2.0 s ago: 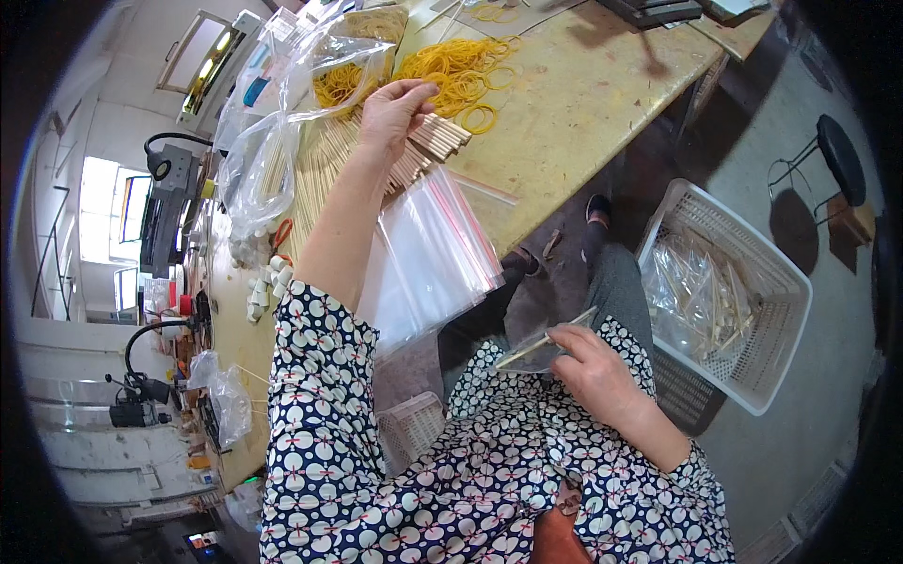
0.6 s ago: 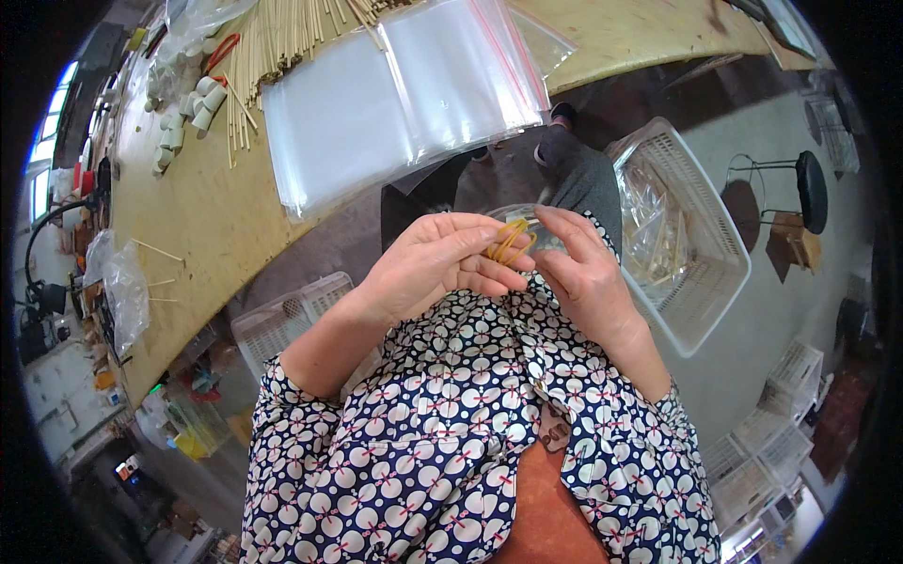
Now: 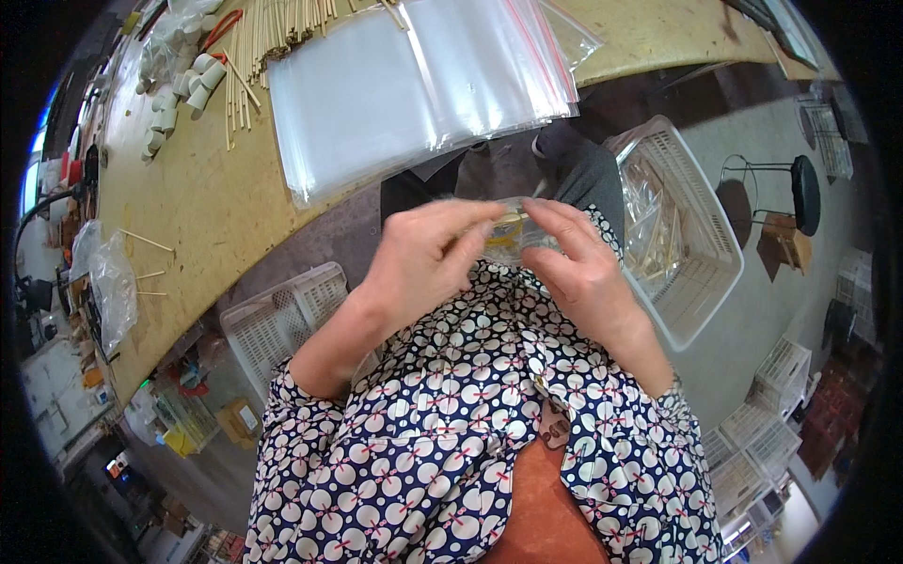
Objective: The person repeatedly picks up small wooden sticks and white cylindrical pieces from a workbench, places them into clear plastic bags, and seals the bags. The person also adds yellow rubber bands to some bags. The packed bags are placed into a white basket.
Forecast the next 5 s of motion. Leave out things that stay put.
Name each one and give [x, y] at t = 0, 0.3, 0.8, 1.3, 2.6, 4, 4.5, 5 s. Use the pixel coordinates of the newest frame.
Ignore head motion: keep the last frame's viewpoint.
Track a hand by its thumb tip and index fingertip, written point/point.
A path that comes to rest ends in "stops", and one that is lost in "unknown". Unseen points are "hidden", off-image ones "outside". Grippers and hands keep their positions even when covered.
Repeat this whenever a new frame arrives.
clear zip bag: [508, 234] [500, 229] [513, 244] [543, 224] [648, 218] hidden hidden hidden
clear zip bag: hidden hidden hidden hidden [410, 64] [551, 212] [540, 212] [467, 235]
left hand: [478, 225]/[497, 204] [465, 252]/[468, 213] [437, 248]/[458, 249] [543, 224]/[543, 215] [404, 55]/[387, 59] [504, 203]/[503, 202] [513, 256]/[494, 255] [217, 136]/[205, 113]
right hand: [540, 267]/[539, 254] [547, 262]/[546, 250] [593, 229]/[586, 217] [568, 220]/[573, 211] [679, 201]/[676, 185] [525, 239]/[533, 263] [571, 227]/[575, 210] [530, 233]/[511, 224]

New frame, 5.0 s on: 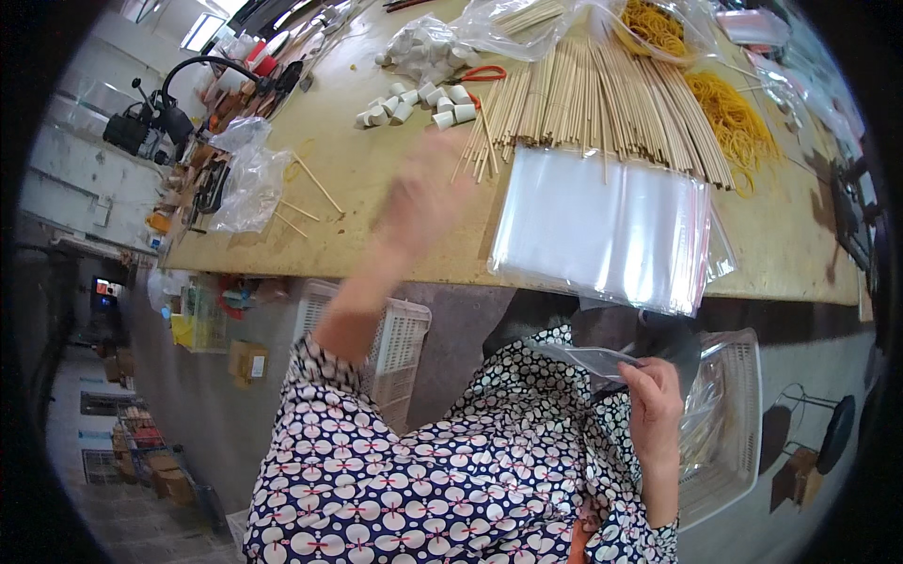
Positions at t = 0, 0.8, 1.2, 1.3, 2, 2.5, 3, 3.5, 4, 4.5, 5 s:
clear zip bag: [590, 360] [585, 356] [587, 339] [602, 346] [604, 369] [617, 359] [610, 360] [607, 365] [620, 366] [633, 361] [623, 366]
handful of white cylindrical pieces: [370, 116] [369, 114] [498, 250] [572, 346] [605, 374] [623, 364] [613, 359] [609, 372] [623, 369] [636, 365] [623, 366]
short wooden stick: hidden hidden hidden hidden [457, 151] [529, 222] [574, 288] [603, 333] [621, 365] [630, 357] hidden
pair of long wooden sticks: hidden hidden hidden hidden hidden hidden hidden hidden [569, 96] [578, 224] [577, 345]
left hand: [464, 168]/[466, 143] [380, 119]/[366, 109] [513, 256]/[521, 231] [566, 349]/[590, 326] [481, 124]/[471, 134] [528, 217]/[528, 200] [570, 300]/[568, 292] [597, 89]/[578, 94] [576, 69]/[570, 75] [586, 228]/[584, 214] [611, 370]/[617, 363]
right hand: [630, 380]/[624, 367] [614, 382]/[610, 368] [610, 382]/[614, 374] [605, 386]/[611, 376] [617, 398]/[621, 395] [630, 395]/[634, 387] [625, 400]/[628, 391] [619, 401]/[622, 392] [627, 404]/[631, 396] [641, 398]/[645, 391] [625, 397]/[629, 385]

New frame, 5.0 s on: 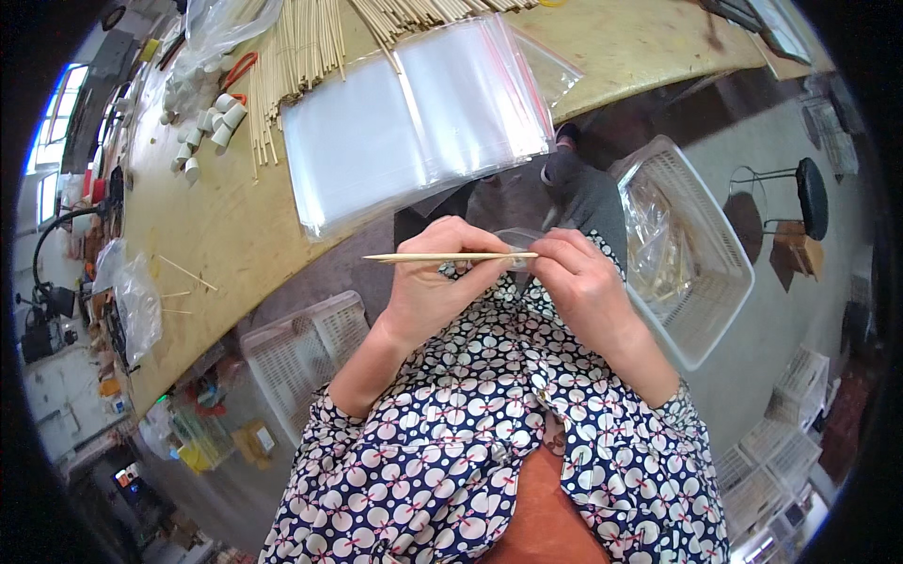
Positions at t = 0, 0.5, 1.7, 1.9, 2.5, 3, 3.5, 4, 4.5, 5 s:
clear zip bag: [519, 247] [505, 247] [537, 235] [546, 234] [555, 228] [523, 240] [527, 244] [554, 240] [569, 237] [572, 234]
handful of white cylindrical pieces: [522, 247] [504, 258] [551, 240] [551, 243] [567, 232] [528, 242] [540, 244] [559, 243] hidden hidden
pair of long wooden sticks: [450, 257] [482, 255] [534, 237] [557, 230] [550, 225] [520, 238] [524, 243] [561, 234] [571, 233] [571, 231]
few thick wooden sticks: hidden hidden hidden [468, 4] [289, 8] [511, 241] [513, 247] hidden hidden hidden
left hand: [501, 261]/[500, 251] [473, 266]/[468, 252] [463, 154]/[473, 143] [450, 18]/[476, 9] [261, 16]/outside [479, 250]/[481, 239] [481, 262]/[487, 250] [525, 12]/outside outside outside
right hand: [543, 277]/[538, 263] [537, 284]/[537, 272] [573, 271]/[572, 259] [573, 269]/[576, 258] [583, 265]/[587, 256] [557, 276]/[555, 260] [566, 274]/[563, 262] [577, 274]/[580, 263] [585, 274]/[586, 263] [584, 272]/[584, 260]

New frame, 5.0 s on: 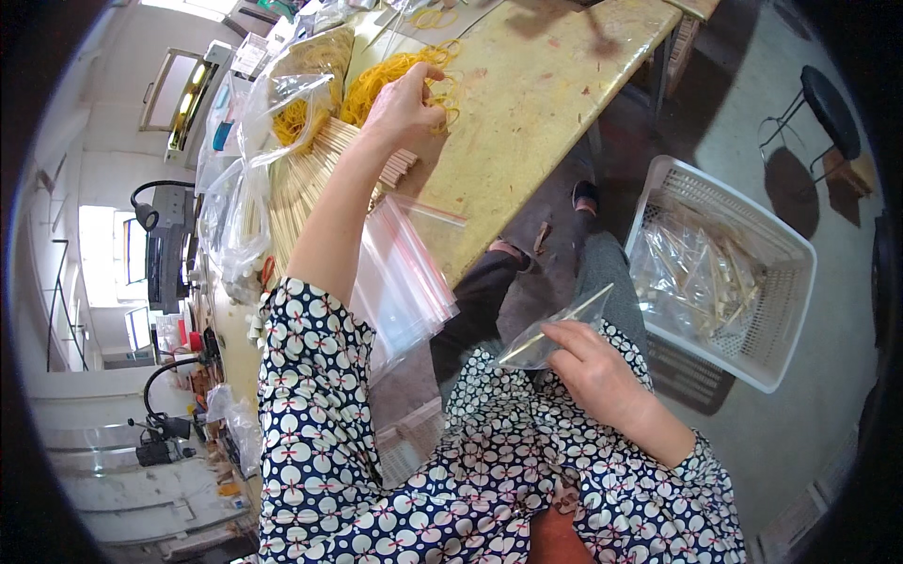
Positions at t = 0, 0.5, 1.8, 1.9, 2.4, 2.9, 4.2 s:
clear zip bag: [542, 338] [537, 338] [491, 359] [488, 363] [484, 363] [496, 380] [505, 361]
handful of white cylindrical pieces: hidden hidden hidden [476, 370] [477, 362] hidden [494, 374]
pair of long wooden sticks: [540, 336] [537, 336] hidden hidden hidden [489, 372] [501, 366]
small bunch of yellow rubber bands: [442, 113] [430, 129] [464, 362] [463, 358] [442, 369] [443, 382] [506, 371]
left hand: [440, 104]/[437, 82] [429, 113]/[427, 108] [476, 361]/[480, 357] [476, 355]/[478, 351] [454, 354]/[462, 348] [452, 375]/[456, 367] [465, 381]/[463, 363]
right hand: [562, 368]/[559, 357] [562, 367]/[560, 358] [514, 383]/[519, 375] [511, 387]/[515, 380] [507, 389]/[510, 382] [524, 405]/[514, 393] [525, 383]/[517, 377]

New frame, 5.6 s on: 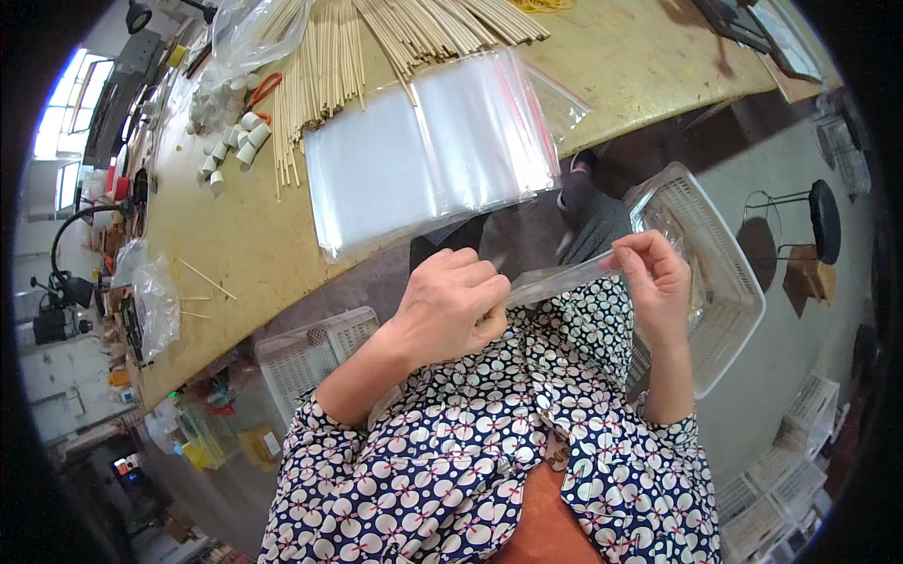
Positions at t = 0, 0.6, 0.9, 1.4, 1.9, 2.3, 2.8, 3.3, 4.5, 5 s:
clear zip bag: [559, 281] [584, 273] [570, 282] [708, 253] [653, 251] hidden hidden hidden hidden hidden
clear zip bag: hidden hidden hidden hidden [384, 99] [548, 234] [540, 255] [554, 266] [468, 288] [478, 267]
handful of white cylindrical pieces: hidden hidden hidden hidden hidden hidden hidden hidden [259, 137] [239, 162]
left hand: [491, 297]/[488, 300] [560, 271]/[561, 269] [507, 294]/[505, 295] [464, 191]/[444, 197] [375, 113]/[385, 123] [509, 266]/[503, 263] [508, 283]/[513, 274] [508, 258]/[507, 257] [267, 144]/[254, 123] [250, 152]/[236, 140]
right hand: [619, 247]/[613, 248] [611, 261]/[609, 260] [623, 261]/[617, 262] [758, 282]/[758, 273] [674, 253]/[672, 243] [586, 251]/[566, 248] [539, 294]/[538, 309] [531, 287]/[535, 311] [525, 293]/[503, 286] [521, 288]/[521, 282]

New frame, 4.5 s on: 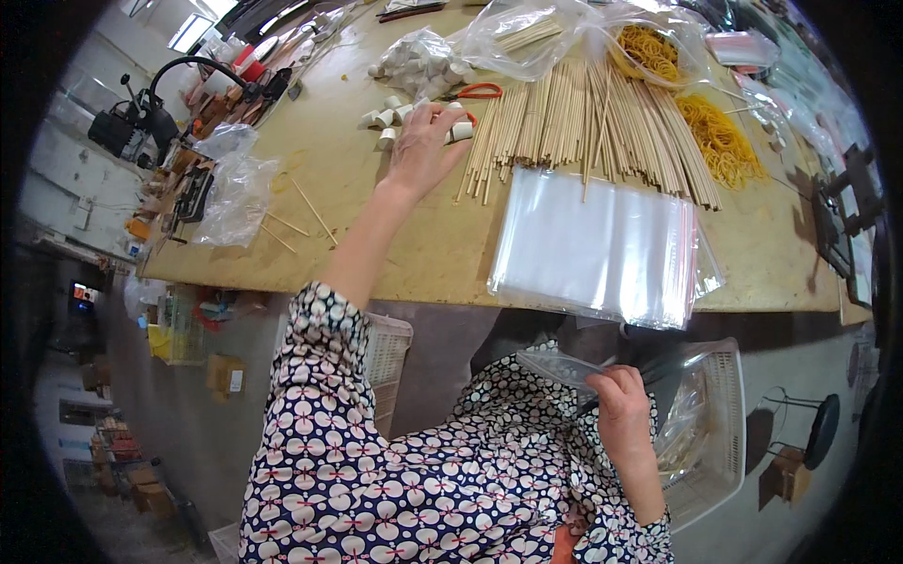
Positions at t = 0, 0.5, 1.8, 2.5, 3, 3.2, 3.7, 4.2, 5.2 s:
clear zip bag: [562, 368] [586, 358] [595, 370] [590, 371] [601, 375] [601, 367] [616, 375] [612, 381] [627, 379]
handful of white cylindrical pieces: [457, 131] [413, 135] [596, 376] [594, 379] [602, 381] [605, 382] [620, 389] [619, 392] [630, 390]
short wooden stick: hidden hidden [463, 168] [474, 169] [462, 154] [505, 219] [610, 376] [610, 374] [623, 374]
left hand: [459, 142]/[461, 116] [428, 134]/[423, 114] [476, 137]/[466, 141] [488, 140]/[476, 146] [469, 146]/[465, 148] [521, 232]/[521, 223] [588, 304]/[594, 293] [585, 114]/[557, 115] [589, 131]/[587, 131]
right hand: [602, 394]/[592, 381] [607, 390]/[613, 385] [606, 409]/[610, 404] [605, 407]/[607, 397] [615, 407]/[616, 396] [617, 404]/[619, 396] [626, 413]/[628, 405] [622, 421]/[625, 412] [633, 419]/[635, 412]

